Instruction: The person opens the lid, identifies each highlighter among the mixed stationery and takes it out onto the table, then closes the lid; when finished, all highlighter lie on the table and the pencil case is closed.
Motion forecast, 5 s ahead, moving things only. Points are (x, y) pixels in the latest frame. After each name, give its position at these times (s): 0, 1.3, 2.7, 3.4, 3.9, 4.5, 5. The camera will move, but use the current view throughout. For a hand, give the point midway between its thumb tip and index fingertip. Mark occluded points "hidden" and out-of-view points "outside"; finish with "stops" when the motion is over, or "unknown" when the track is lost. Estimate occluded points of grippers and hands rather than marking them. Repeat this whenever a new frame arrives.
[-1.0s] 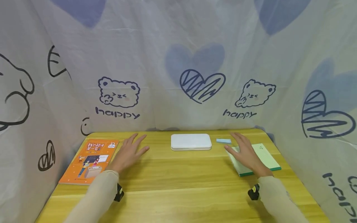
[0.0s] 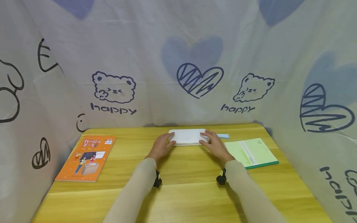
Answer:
white pencil case: (189, 137) (157, 161) (155, 169) (155, 169) (155, 166) (155, 163) (155, 161)
left hand: (174, 136) (141, 159) (145, 169) (143, 161) (138, 148) (143, 166) (143, 163)
right hand: (198, 136) (171, 160) (167, 167) (171, 161) (176, 158) (174, 150) (164, 160)

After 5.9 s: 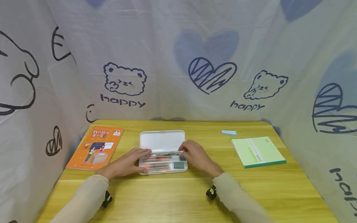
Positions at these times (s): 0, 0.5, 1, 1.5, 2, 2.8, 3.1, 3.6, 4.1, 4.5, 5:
white pencil case: (163, 155) (162, 154) (154, 155) (148, 154) stops
gray-green highlighter: (168, 153) (205, 153) (195, 156) (189, 155) stops
orange highlighter: (158, 160) (158, 160) (158, 160) (158, 160) (158, 160) (158, 160) (158, 160) (158, 160) (143, 156) (153, 151) (206, 140)
left hand: (151, 158) (150, 157) (143, 157) (137, 156) stops
right hand: (179, 151) (211, 152) (203, 154) (195, 154) (194, 153) (187, 149) (167, 152) (153, 156) (149, 157) (163, 149) (212, 140)

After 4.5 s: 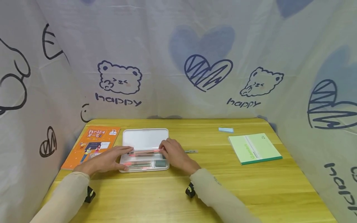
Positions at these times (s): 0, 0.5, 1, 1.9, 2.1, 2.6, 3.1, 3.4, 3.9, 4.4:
orange highlighter: (148, 151) (202, 139) (213, 148) stops
right hand: (160, 148) (208, 138) (218, 146) (217, 148) (213, 147) (173, 149) (149, 161) (147, 161) (147, 162) (150, 161)

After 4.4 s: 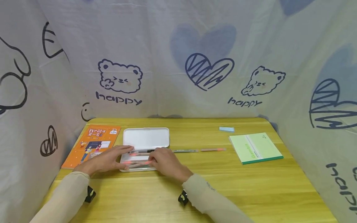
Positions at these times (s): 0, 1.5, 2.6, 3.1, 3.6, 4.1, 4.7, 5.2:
orange highlighter: (142, 162) (215, 157) hidden (216, 157) stops
orange highlighter: (138, 162) (138, 162) (138, 162) (138, 162) (138, 162) (138, 162) (139, 162) (173, 151)
right hand: (150, 160) (219, 155) (192, 146) (153, 159) (150, 161) (150, 162) (148, 156) (182, 148)

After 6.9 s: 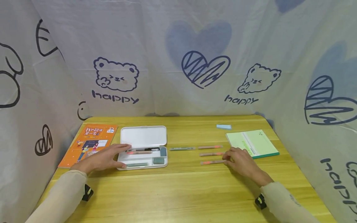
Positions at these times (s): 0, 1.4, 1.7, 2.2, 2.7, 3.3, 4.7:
orange highlighter: (139, 152) (139, 152) (139, 153) (137, 156) (143, 150) (178, 152) (184, 156)
right hand: (219, 159) (150, 152) (147, 151) (143, 154) (151, 147) (184, 150) (189, 155)

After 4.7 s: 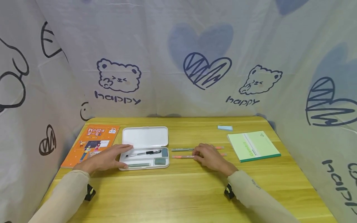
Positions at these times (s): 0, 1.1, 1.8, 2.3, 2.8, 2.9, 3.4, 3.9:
gray-green highlighter: (138, 165) (138, 165) (138, 165) (138, 165) (139, 165) (139, 165) (148, 157) (184, 155)
right hand: (191, 155) (190, 154) (159, 154) (149, 160) (147, 164) (146, 163) (158, 156) (189, 153)

